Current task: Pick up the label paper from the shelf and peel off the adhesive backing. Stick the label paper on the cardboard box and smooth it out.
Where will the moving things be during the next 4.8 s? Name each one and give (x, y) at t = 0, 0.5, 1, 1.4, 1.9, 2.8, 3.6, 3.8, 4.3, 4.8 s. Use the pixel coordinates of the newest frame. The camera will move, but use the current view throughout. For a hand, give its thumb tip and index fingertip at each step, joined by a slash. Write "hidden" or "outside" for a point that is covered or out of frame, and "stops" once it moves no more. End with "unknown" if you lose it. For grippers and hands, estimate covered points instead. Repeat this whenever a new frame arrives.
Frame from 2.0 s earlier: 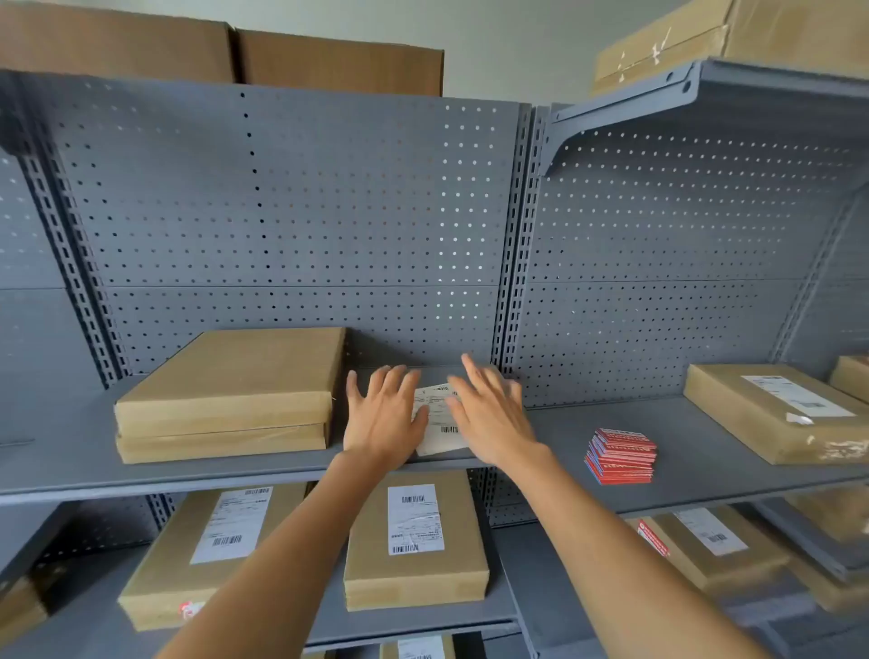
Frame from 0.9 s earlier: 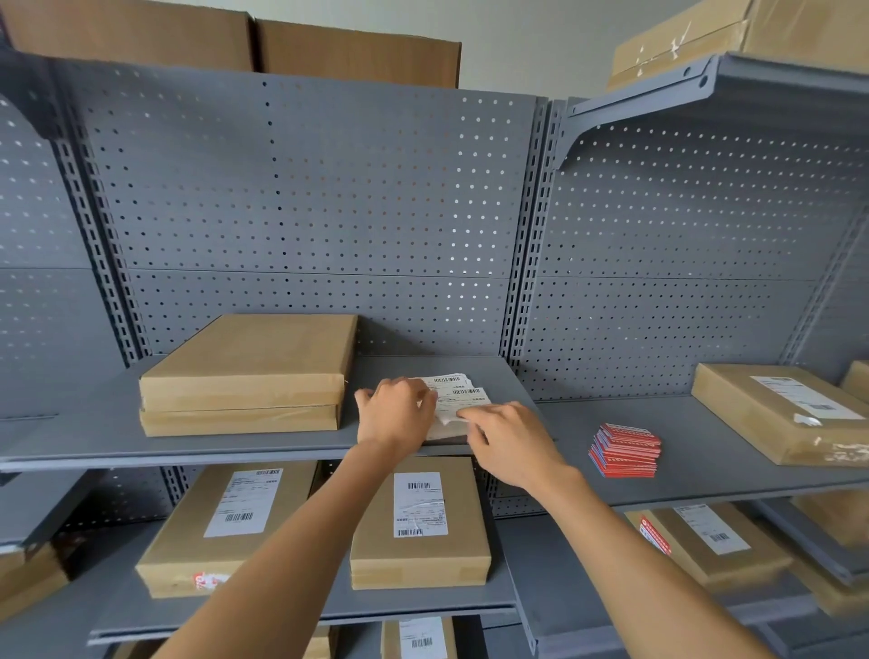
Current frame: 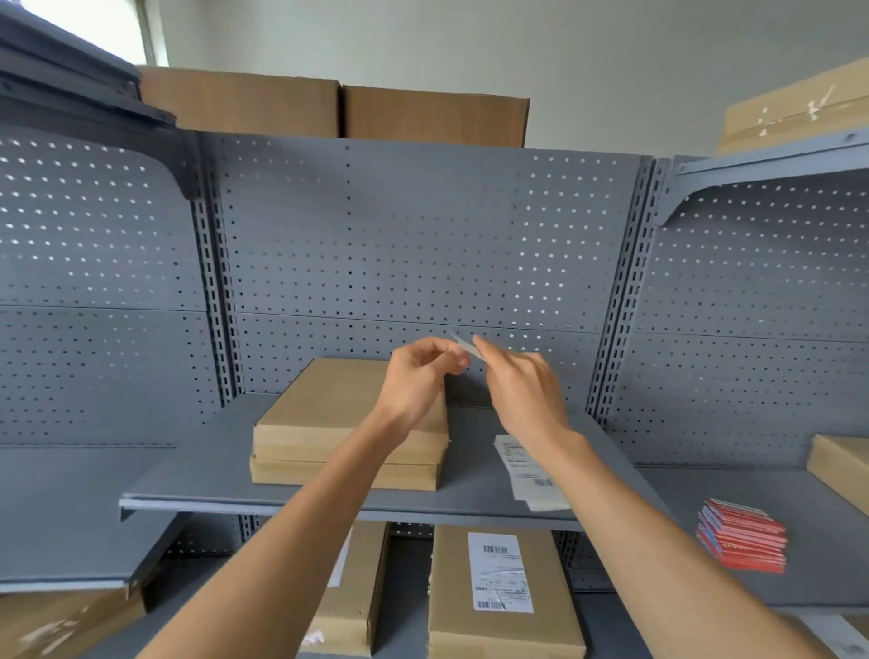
white printed shipping label: (467, 347) (371, 317) (322, 308) (325, 303) (342, 310) (362, 300) (401, 270) (401, 260) (361, 282) (349, 294)
translucent white label backing paper: hidden hidden hidden hidden hidden (325, 315) (300, 324) (285, 332) (241, 423) (252, 422)
left hand: (456, 353)/(465, 364) (369, 327)/(379, 333) (332, 324)/(338, 328) (338, 323)/(342, 331) (334, 313)/(341, 330) (314, 333)/(316, 340) (260, 350)/(260, 355) (247, 358)/(249, 364) (218, 425)/(232, 419) (271, 348)/(275, 361)
right hand: (506, 374)/(487, 342) (405, 341)/(391, 317) (333, 322)/(336, 313) (346, 320)/(339, 327) (341, 315)/(336, 324) (402, 277)/(390, 288) (456, 242)/(442, 252) (456, 232)/(446, 242) (398, 246)/(387, 258) (391, 259)/(383, 270)

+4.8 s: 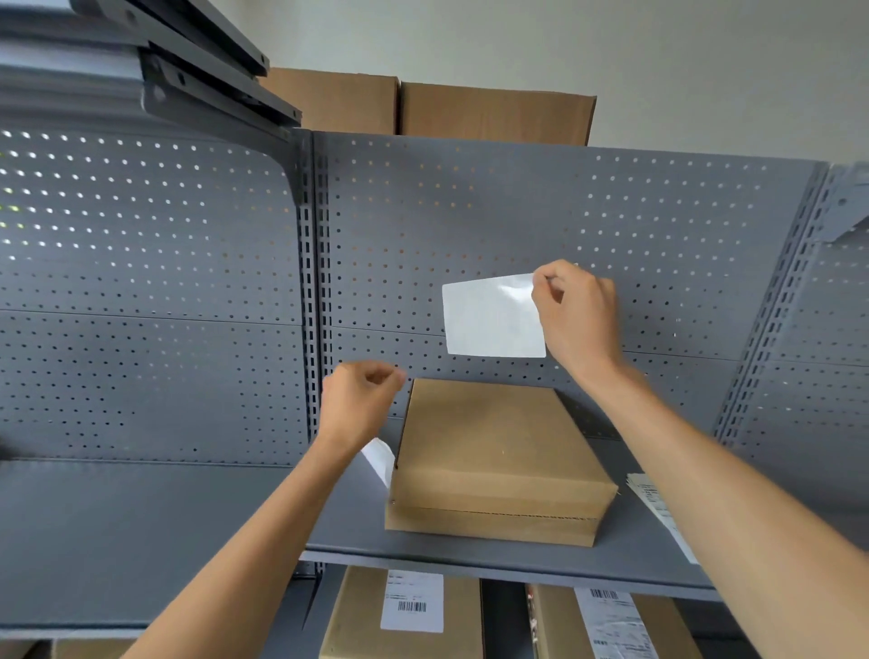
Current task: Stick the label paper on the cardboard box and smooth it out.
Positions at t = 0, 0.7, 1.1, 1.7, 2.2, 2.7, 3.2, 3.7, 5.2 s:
white printed shipping label: (494, 318) (496, 316) (508, 297) (509, 315) (500, 356) (492, 415) (493, 421) stops
left hand: (399, 375)/(404, 391) (466, 306)/(480, 315) (469, 300)/(482, 309) (468, 317)/(473, 327) (458, 350)/(459, 370) (455, 399)/(449, 411) (457, 408)/(448, 419) (465, 377)/(451, 382) (486, 399)/(452, 408)
right hand: (547, 280)/(536, 292) (530, 317)/(532, 308) (556, 280)/(541, 297) (550, 314)/(545, 314) (542, 362)/(534, 364) (534, 412)/(538, 412) (543, 420)/(546, 413) (519, 392)/(538, 401) (490, 395)/(513, 394)

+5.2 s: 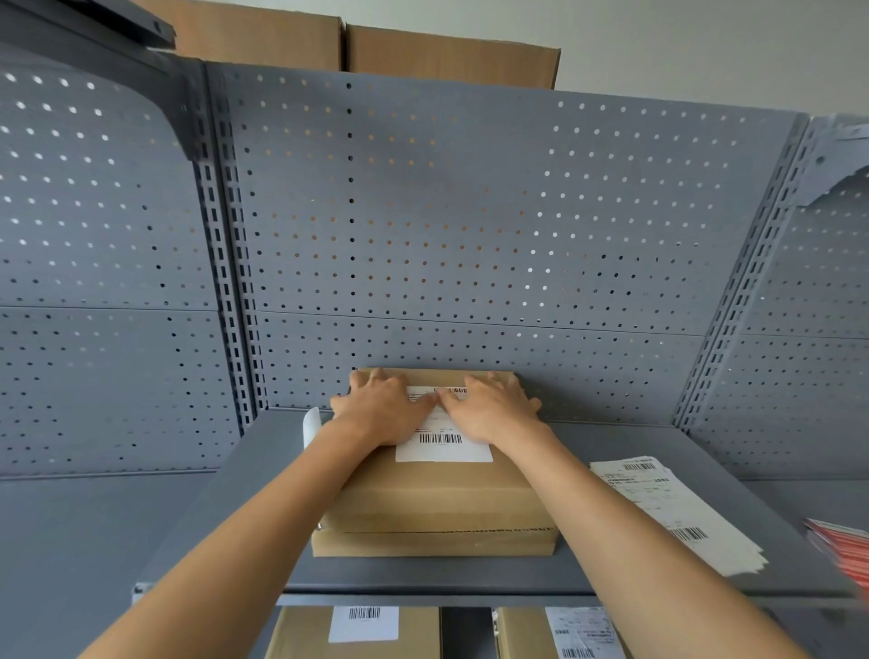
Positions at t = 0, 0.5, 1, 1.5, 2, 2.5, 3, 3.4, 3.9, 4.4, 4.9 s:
left hand: (436, 391)/(401, 399) (393, 393)/(394, 411) (435, 405)/(410, 388) (402, 400)/(406, 387) (434, 416)/(394, 405) (387, 411)/(383, 435) (426, 422)/(404, 412) (396, 417)/(384, 430) (433, 433)/(392, 421) (389, 425)/(371, 451) (395, 434)/(384, 444)
right hand: (440, 385)/(469, 381) (470, 387)/(469, 379) (437, 400)/(474, 394) (475, 398)/(474, 384) (442, 411)/(484, 404) (482, 411)/(489, 391) (447, 420)/(483, 409) (482, 418)/(487, 395) (443, 431)/(475, 413) (494, 430)/(492, 406) (494, 450)/(489, 412)

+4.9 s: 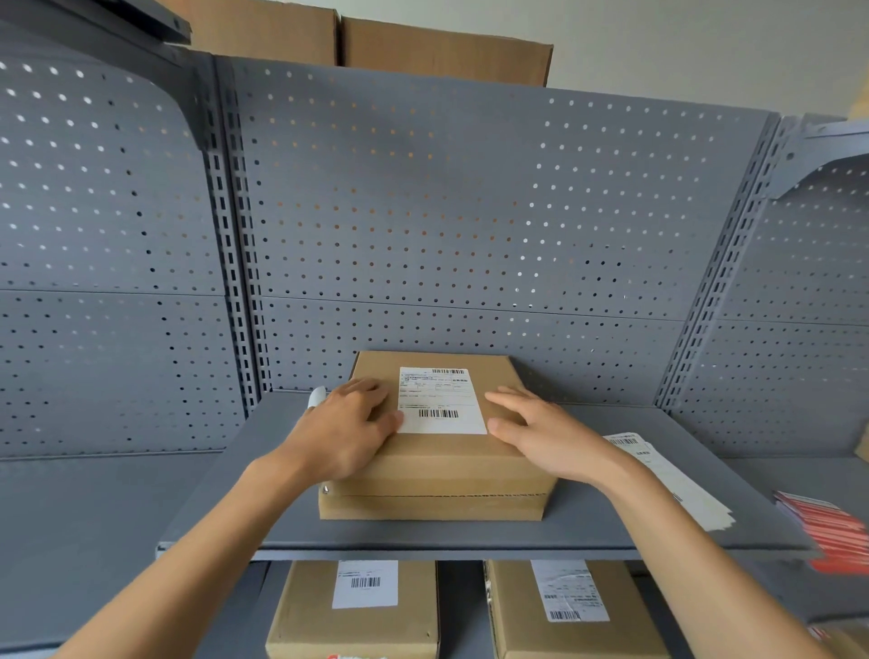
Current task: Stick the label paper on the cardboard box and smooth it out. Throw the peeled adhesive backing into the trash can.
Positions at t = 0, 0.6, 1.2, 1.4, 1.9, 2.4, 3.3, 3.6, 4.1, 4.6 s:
translucent white label backing paper: (316, 398) (316, 398) (316, 398) (316, 398) (316, 398) (256, 422) (116, 405) outside outside outside
left hand: (398, 407)/(387, 418) (427, 359)/(383, 348) (392, 360)/(381, 353) (389, 359)/(380, 353) (374, 343)/(364, 337) (303, 391)/(281, 416) (205, 389)/(205, 389) (63, 396)/(58, 388) outside outside
right hand: (489, 421)/(484, 389) (443, 357)/(473, 375) (472, 360)/(481, 378) (477, 361)/(479, 379) (420, 340)/(431, 325) (319, 370)/(317, 363) (255, 378)/(244, 381) (134, 369)/(120, 365) outside outside

